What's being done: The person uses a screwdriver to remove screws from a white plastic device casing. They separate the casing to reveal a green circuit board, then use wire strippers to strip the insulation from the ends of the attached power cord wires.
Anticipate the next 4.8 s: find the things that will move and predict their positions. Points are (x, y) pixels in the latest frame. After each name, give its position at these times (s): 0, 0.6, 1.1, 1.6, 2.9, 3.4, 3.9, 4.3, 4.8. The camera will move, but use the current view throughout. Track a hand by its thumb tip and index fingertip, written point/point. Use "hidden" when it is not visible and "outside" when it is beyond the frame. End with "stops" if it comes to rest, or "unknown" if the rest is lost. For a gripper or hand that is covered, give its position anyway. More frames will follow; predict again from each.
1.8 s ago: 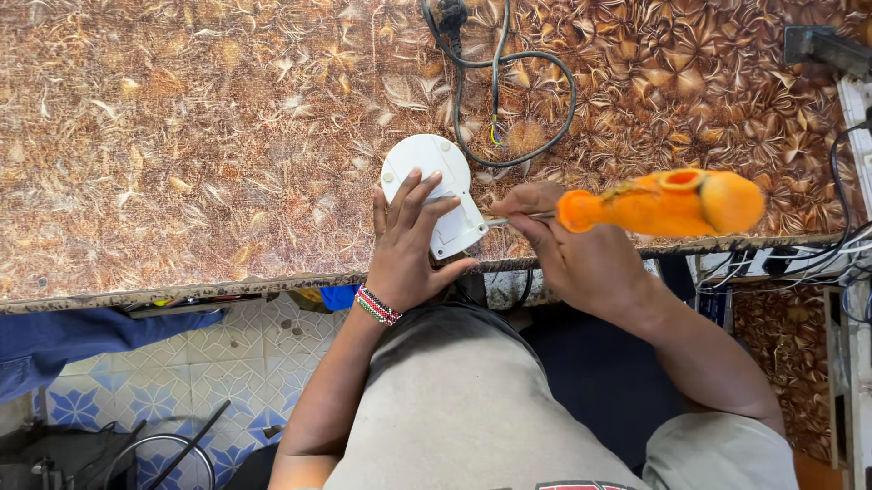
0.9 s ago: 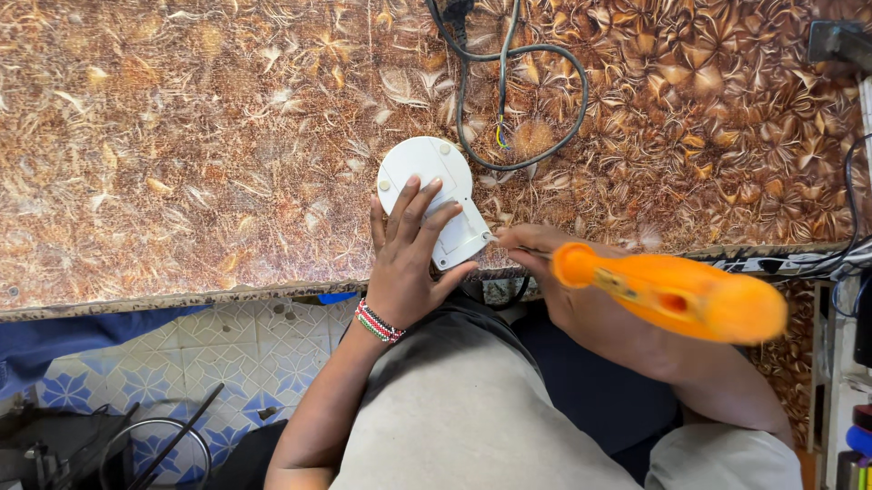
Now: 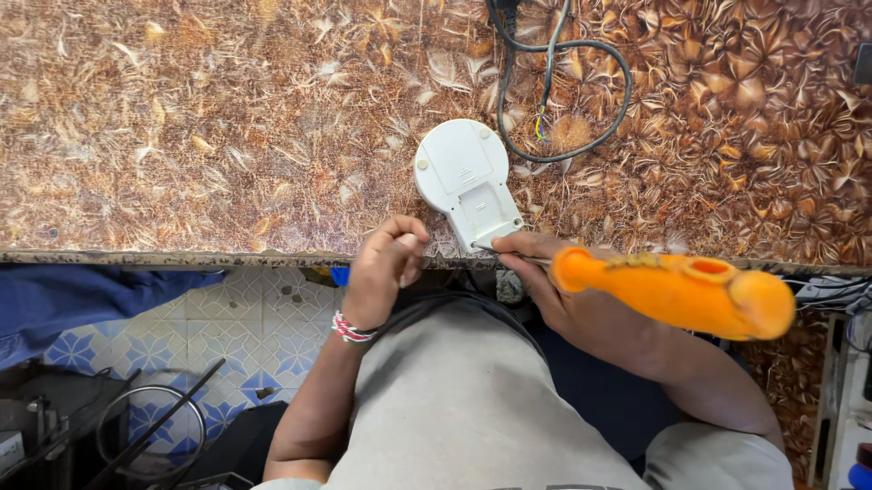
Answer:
orange-handled screwdriver: (606, 278) (552, 266) (565, 292) (567, 289) (634, 365) (735, 404) (630, 277) (647, 262) (595, 249)
left hand: (418, 247)/(423, 246) (494, 264)/(493, 247) (490, 266)/(486, 207) (489, 263)/(483, 205) (487, 257)/(474, 210) (501, 272)/(474, 210) (461, 237)/(414, 194) (423, 206)/(410, 181) (434, 202)/(424, 189)
right hand: (511, 274)/(501, 251) (616, 394)/(595, 239) (614, 373)/(556, 304) (636, 387)/(602, 297) (683, 333)/(667, 402) (773, 446)/(735, 449) (675, 326)/(736, 295) (826, 338)/(821, 326) (473, 244)/(466, 202)

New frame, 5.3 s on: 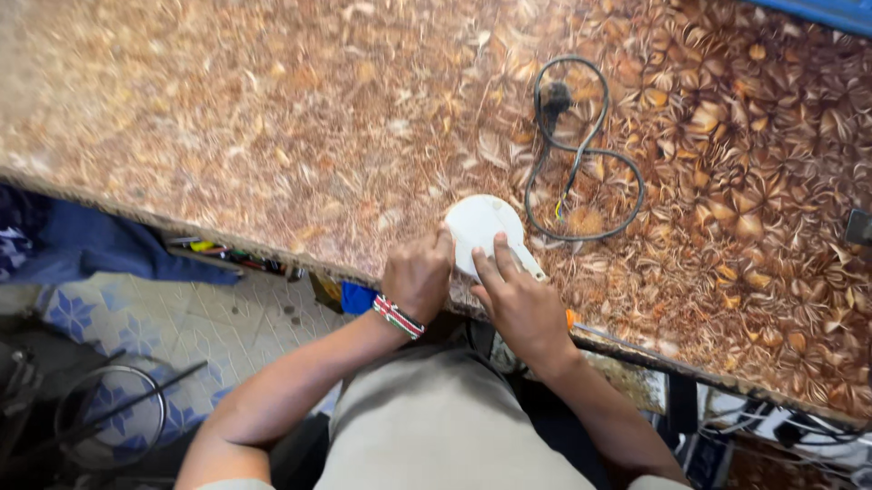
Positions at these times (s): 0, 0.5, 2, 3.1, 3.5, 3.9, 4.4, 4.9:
orange-handled screwdriver: (574, 321) (574, 321) (727, 357) (434, 248) (454, 271) (449, 255) (502, 286) (479, 283)
white device body with green circuit board: (492, 240) (490, 240) (471, 242) stops
left hand: (451, 253)/(444, 238) (449, 253)/(441, 261) (415, 242)/(417, 230) (450, 292)/(454, 258) (447, 288)/(452, 257) (442, 276)/(454, 272) (463, 279)/(450, 273) (457, 314)/(489, 249)
right hand: (476, 293)/(477, 257) (474, 296)/(476, 262) (656, 336)/(650, 276) (438, 236)/(426, 225) (445, 265)/(441, 244) (471, 264)/(426, 243) (439, 283)/(449, 268) (432, 317)/(417, 270)

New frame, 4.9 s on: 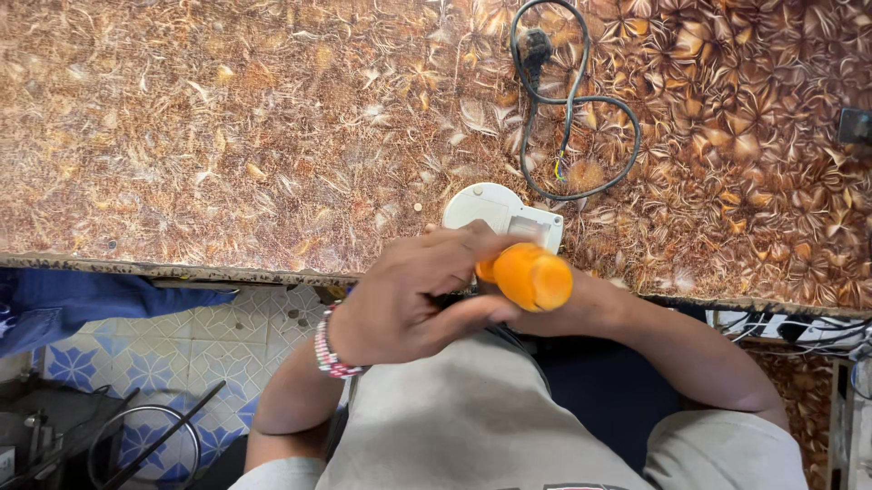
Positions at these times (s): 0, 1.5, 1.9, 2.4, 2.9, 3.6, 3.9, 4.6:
orange-handled screwdriver: (511, 272) (490, 163) (487, 163) (487, 165) (499, 167) (533, 154) (528, 154) (522, 155)
left hand: (511, 322)/(529, 243) (483, 197)/(475, 199) (472, 196)/(463, 209) (477, 204)/(464, 211) (472, 195)/(470, 208) (478, 207)/(470, 204) (475, 201)/(457, 212) (466, 200)/(458, 212)
right hand: (466, 314)/(438, 268) (502, 221)/(487, 216) (498, 217)/(483, 214) (499, 217)/(482, 216) (505, 214)/(490, 216) (525, 205)/(504, 207) (523, 206)/(501, 208) (516, 208)/(495, 212)

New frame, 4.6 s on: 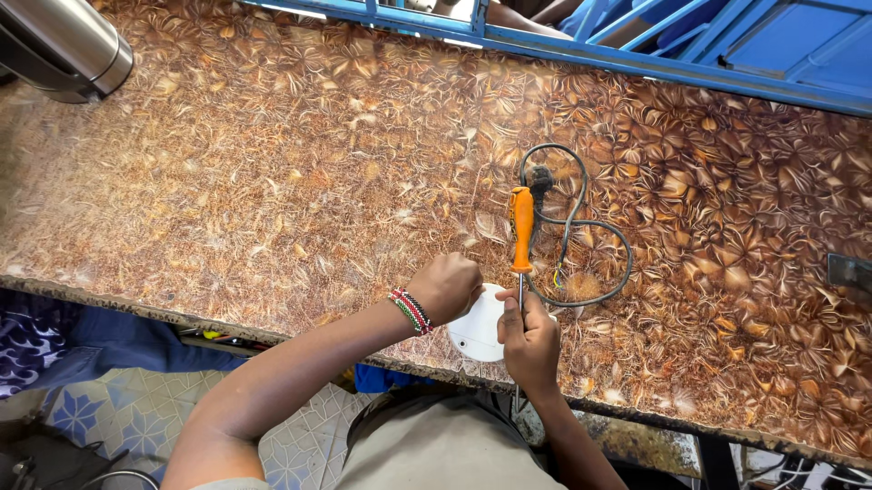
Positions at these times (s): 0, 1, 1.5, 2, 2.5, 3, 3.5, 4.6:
orange-handled screwdriver: (522, 264) (518, 264) (520, 264) (643, 262) (626, 295) (558, 261) (522, 257) (503, 258)
small beige rubber foot: hidden hidden (475, 285) (418, 294) hidden hidden hidden hidden
left hand: (474, 296)/(466, 305) (477, 306)/(476, 308) (480, 292)/(477, 294) (418, 305)/(418, 302) (426, 305)/(421, 302) (484, 328)/(478, 284) (485, 294)/(503, 290) (494, 294)/(501, 283)
right hand: (514, 307)/(497, 309) (512, 308)/(495, 309) (514, 307)/(498, 306) (584, 282)/(566, 297) (552, 288)/(539, 290) (498, 276)/(509, 292) (487, 286)/(498, 298) (496, 263)/(550, 232)

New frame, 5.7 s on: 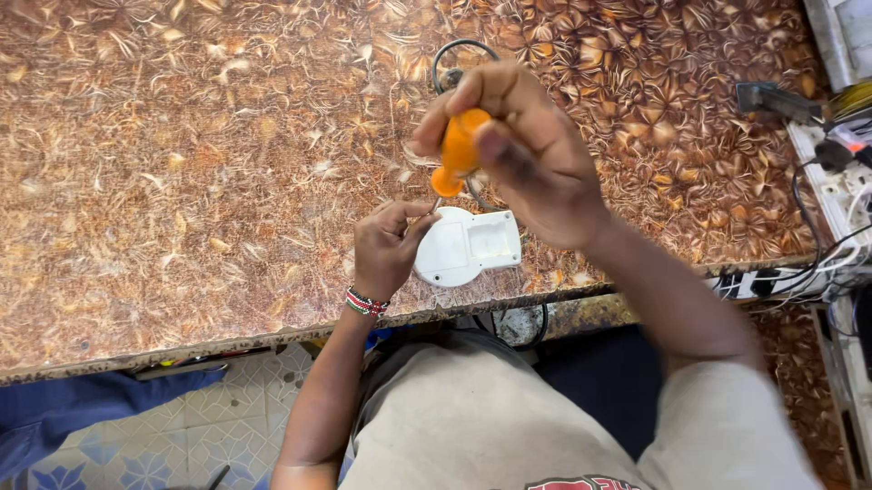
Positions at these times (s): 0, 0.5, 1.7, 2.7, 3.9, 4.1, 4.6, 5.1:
orange-handled screwdriver: (451, 171) (444, 175) (508, 141) (592, 153) (571, 175) stops
white device body with green circuit board: (465, 245) (465, 245) (465, 245) (465, 245) (466, 239) (455, 233) (436, 245) (440, 236)
left hand: (438, 224)/(435, 217) (447, 227)/(441, 208) (443, 249)/(429, 212) (684, 128)/(674, 134) (458, 288)/(430, 205) (458, 288)/(397, 212) (434, 262)/(411, 207) (444, 247)/(403, 196)
right hand: (483, 144)/(459, 122) (468, 170)/(447, 131) (442, 193)/(433, 198) (587, 219)/(597, 202) (488, 282)/(471, 210) (471, 286)/(481, 204) (429, 271)/(445, 224) (444, 254)/(428, 243)

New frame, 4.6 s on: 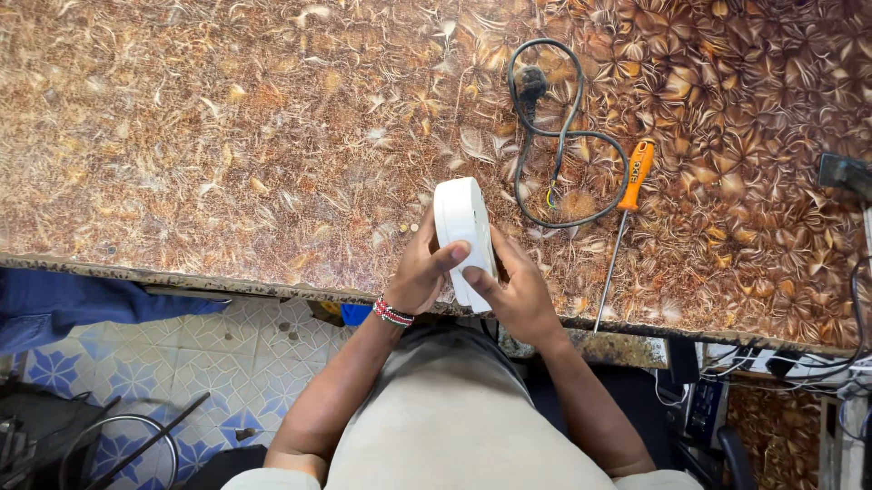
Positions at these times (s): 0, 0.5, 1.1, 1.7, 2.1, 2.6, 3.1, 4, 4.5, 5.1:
white device body with green circuit board: (474, 242) (480, 235) (499, 223) (524, 226) (525, 223) (524, 219) (519, 214) (515, 214) (520, 223) (506, 225)
white front cover with keypad: (450, 240) (460, 237) (434, 232) (408, 238) (408, 235) (407, 232) (406, 232) (401, 234) (328, 227) (339, 217)
left hand: (469, 259)/(457, 197) (486, 248)/(453, 185) (438, 233)/(447, 201) (360, 235)/(447, 209) (352, 230)/(443, 205) (345, 226)/(437, 210) (342, 222)/(441, 203) (334, 224)/(438, 206) (281, 218)/(311, 224) (326, 204)/(291, 191)
right hand: (464, 269)/(487, 223) (481, 254)/(464, 237) (540, 238)/(492, 221) (572, 253)/(510, 233) (573, 251)/(481, 237) (572, 247)/(479, 239) (567, 237)/(479, 238) (566, 235)/(475, 235) (546, 261)/(499, 234) (542, 256)/(505, 215)

